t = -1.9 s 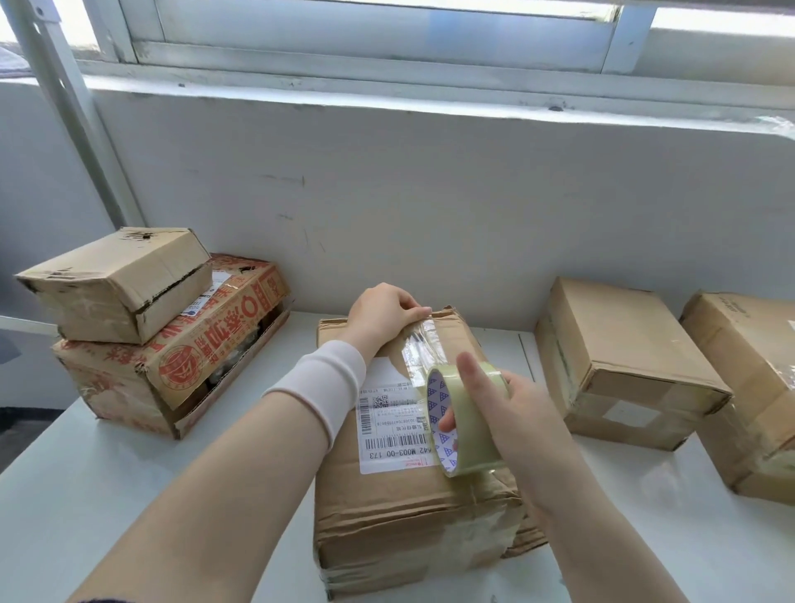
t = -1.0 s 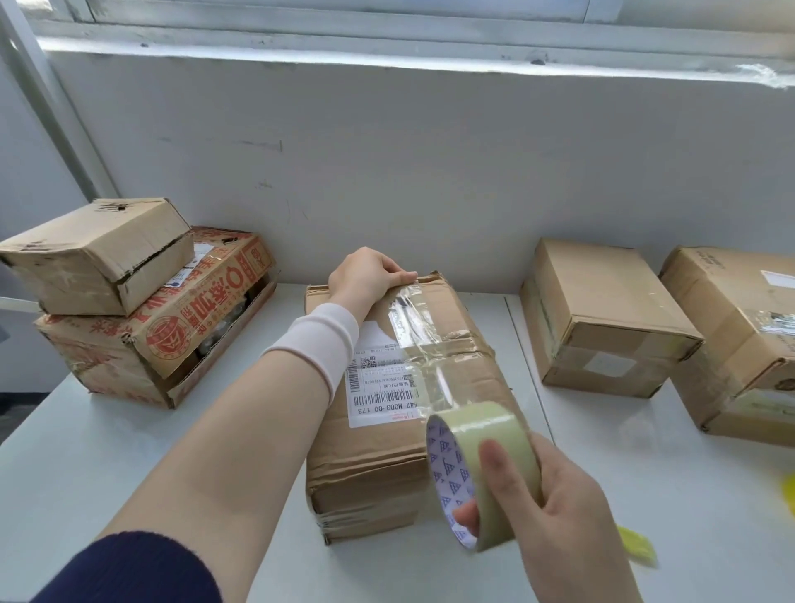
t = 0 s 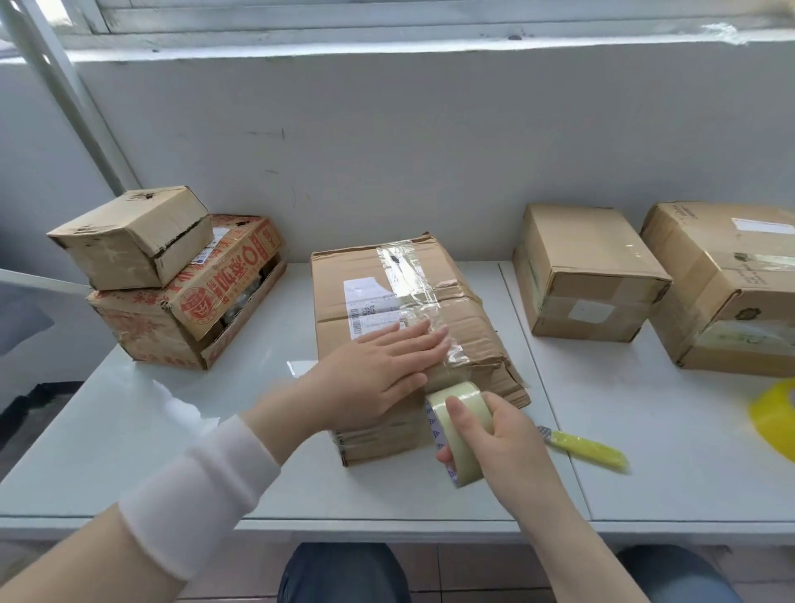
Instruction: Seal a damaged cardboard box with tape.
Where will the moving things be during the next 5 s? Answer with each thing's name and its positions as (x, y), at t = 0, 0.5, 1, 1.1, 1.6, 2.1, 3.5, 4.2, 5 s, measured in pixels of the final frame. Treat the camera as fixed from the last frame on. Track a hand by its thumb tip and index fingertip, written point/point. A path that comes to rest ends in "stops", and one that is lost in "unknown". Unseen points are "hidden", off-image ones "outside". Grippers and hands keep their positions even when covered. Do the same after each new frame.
creased cardboard box with shipping label: (410, 346) (407, 353) (392, 282) (394, 274) (398, 309) (407, 335) (415, 328) (405, 338) (411, 376)
clear tape roll: (461, 433) (463, 391) (440, 196) (439, 191) (390, 146) (396, 193) (439, 378) (419, 247) (376, 276)
left hand: (429, 372)/(455, 332) (382, 334)/(388, 303) (364, 196)/(349, 167) (345, 195)/(326, 174) (290, 201)/(307, 202) (367, 232)/(366, 208) (366, 231)/(365, 210) (329, 222)/(304, 223) (320, 270)/(307, 283)
right hand: (446, 395)/(443, 413) (460, 392)/(469, 395) (437, 192)/(420, 207) (437, 183)/(418, 214) (375, 99)/(366, 129) (376, 177)/(381, 191) (440, 358)/(424, 362) (430, 208)/(405, 227) (370, 261)/(374, 274)

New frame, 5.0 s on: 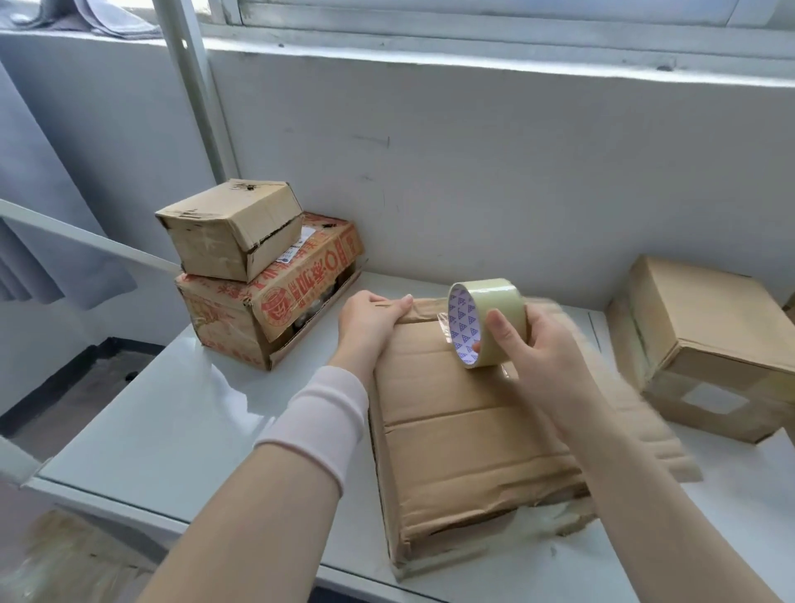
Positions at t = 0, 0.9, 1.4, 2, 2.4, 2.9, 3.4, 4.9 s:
creased cardboard box with shipping label: (484, 429) (471, 423) (470, 422) (477, 417) (472, 403) (484, 414) (476, 409) (476, 409)
clear tape roll: (487, 322) (520, 376) (582, 456) (583, 588) (535, 533) (517, 576) (516, 552) (509, 551)
yellow utility knife: outside outside outside outside outside outside outside (542, 482)
left hand: (407, 293)/(387, 303) (410, 291)/(393, 302) (413, 293)/(400, 301) (408, 296)/(389, 285) (519, 393)/(520, 346) (523, 389)/(521, 358) (515, 493)/(509, 488) (488, 476)/(501, 492)
right hand: (487, 306)/(481, 318) (527, 380)/(498, 373) (588, 449)/(560, 445) (595, 570)/(559, 560) (539, 546)/(511, 519) (511, 535)/(493, 551) (579, 549)/(553, 556) (559, 475)/(564, 477)

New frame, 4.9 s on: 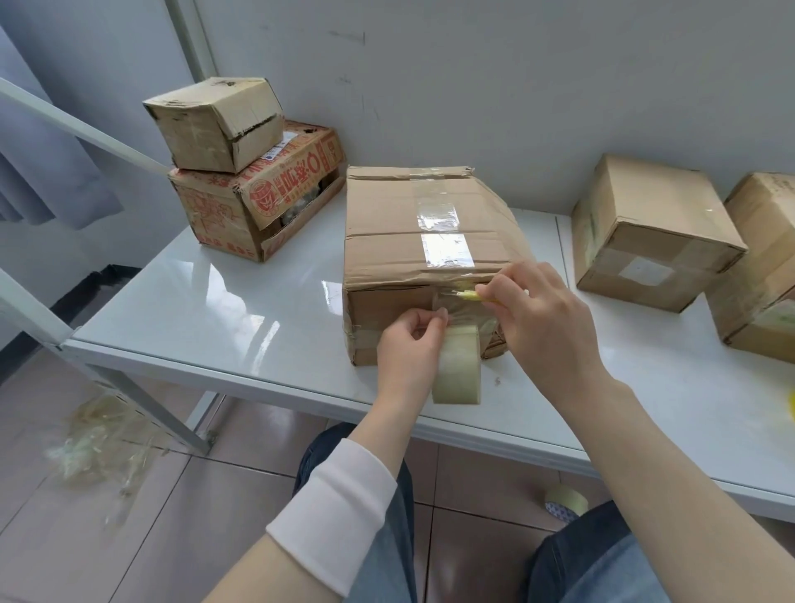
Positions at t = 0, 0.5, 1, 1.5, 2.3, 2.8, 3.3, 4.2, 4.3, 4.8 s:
creased cardboard box with shipping label: (432, 261) (432, 261) (432, 261) (432, 261) (432, 261) (435, 264) (426, 257) (471, 259) (471, 259) (488, 287)
clear tape roll: (456, 364) (457, 364) (513, 410) (628, 418) (645, 376) (691, 350) stops
yellow utility knife: (476, 296) (487, 297) (608, 383) (668, 361) (655, 354) (706, 387) stops
left hand: (440, 307)/(450, 321) (442, 308)/(453, 321) (519, 356)/(519, 371) (637, 367)/(638, 379) (639, 367)/(636, 348) (439, 211)/(434, 192) (422, 294)/(418, 230) (397, 213)/(398, 192) (456, 193)/(447, 170) (473, 190)/(440, 179)
right hand: (493, 300)/(495, 297) (507, 303)/(506, 298) (604, 382)/(609, 380) (670, 354)/(676, 356) (682, 339)/(668, 349) (485, 225)/(492, 209) (448, 302)/(466, 232) (449, 293)/(453, 215) (517, 200)/(514, 175) (493, 237)/(534, 206)

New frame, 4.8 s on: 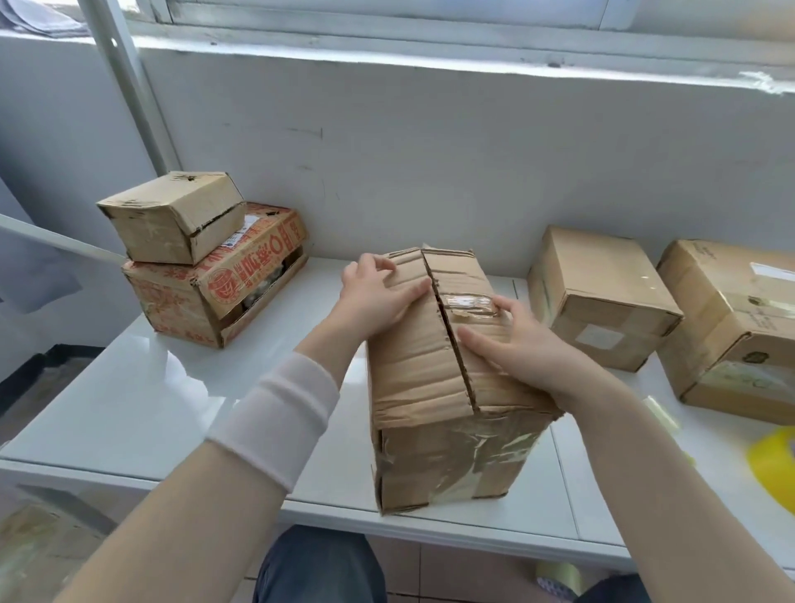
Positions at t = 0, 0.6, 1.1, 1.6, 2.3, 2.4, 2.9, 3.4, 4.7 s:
clear tape roll: (661, 416) (661, 416) (661, 416) (656, 433) (649, 456) (652, 462) (662, 471) (694, 474) (781, 425)
yellow utility knife: (670, 452) (670, 452) (670, 452) (670, 452) (649, 426) (652, 427) (669, 433) (705, 442) (635, 460)
left hand: (429, 281)/(397, 268) (428, 289)/(402, 269) (427, 320)/(402, 287) (703, 421)/(698, 388) (634, 442)/(612, 416) (638, 445)/(618, 424) (643, 439)/(645, 420) (684, 441)/(676, 441) (753, 348)/(736, 353)
right hand: (450, 331)/(487, 292) (461, 343)/(487, 290) (498, 335)/(520, 302) (716, 456)/(719, 427) (657, 433)/(645, 413) (658, 437)/(652, 419) (681, 439)/(676, 426) (730, 446)/(720, 430) (732, 403)/(719, 415)

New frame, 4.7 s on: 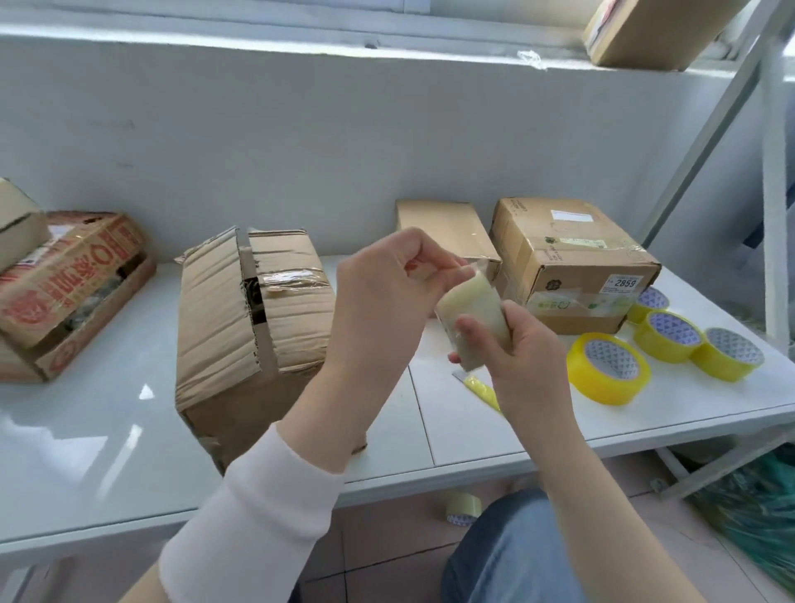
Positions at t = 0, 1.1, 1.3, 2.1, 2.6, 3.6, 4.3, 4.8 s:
creased cardboard box with shipping label: (261, 346) (261, 346) (261, 346) (290, 347) (284, 352) (281, 359) (289, 354) (250, 357)
clear tape roll: (473, 321) (242, 250) (257, 255) (252, 248) (246, 249) (270, 307) (305, 446) (296, 443)
left hand: (471, 269)/(456, 274) (227, 159)/(218, 167) (255, 204)/(245, 211) (256, 243)/(252, 248) (248, 242)/(259, 248) (273, 233)/(256, 255) (268, 233)/(255, 242) (239, 395)/(229, 356)
right hand: (460, 314)/(467, 328) (237, 212)/(256, 252) (243, 204)/(284, 260) (243, 242)/(248, 251) (231, 241)/(241, 254) (254, 322)/(263, 308) (271, 445)/(286, 443) (270, 442)/(275, 430)

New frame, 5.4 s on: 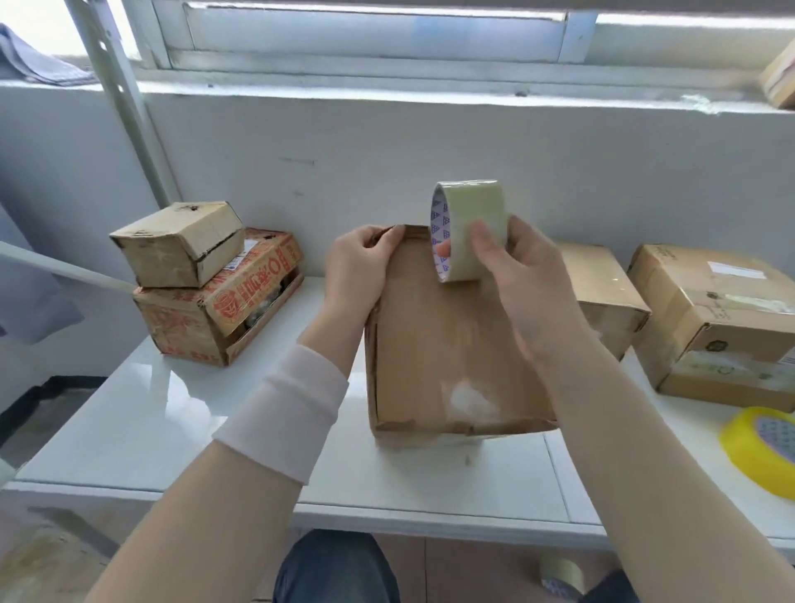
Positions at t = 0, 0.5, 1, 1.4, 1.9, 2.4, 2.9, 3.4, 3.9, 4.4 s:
creased cardboard box with shipping label: (460, 338) (436, 335) (436, 336) (427, 323) (444, 328) (441, 327) (452, 323) (481, 366) (459, 371) (463, 371)
clear tape roll: (468, 231) (434, 219) (448, 248) (457, 242) (486, 263) (506, 326) (494, 356) (465, 249) (442, 263) (465, 289)
left hand: (400, 223)/(403, 234) (397, 231)/(393, 238) (395, 233)/(391, 242) (418, 243)/(426, 237) (440, 326)/(430, 294) (446, 315)/(435, 285) (441, 300)/(428, 291) (401, 237)/(397, 253) (397, 259)/(394, 273) (401, 258)/(395, 272)
right hand: (471, 214)/(455, 225) (425, 199)/(425, 214) (449, 210)/(439, 231) (459, 232)/(455, 241) (491, 233)/(483, 248) (516, 270)/(498, 305) (500, 325)/(482, 335) (458, 221)/(454, 237) (445, 261)/(444, 264) (467, 276)/(462, 283)

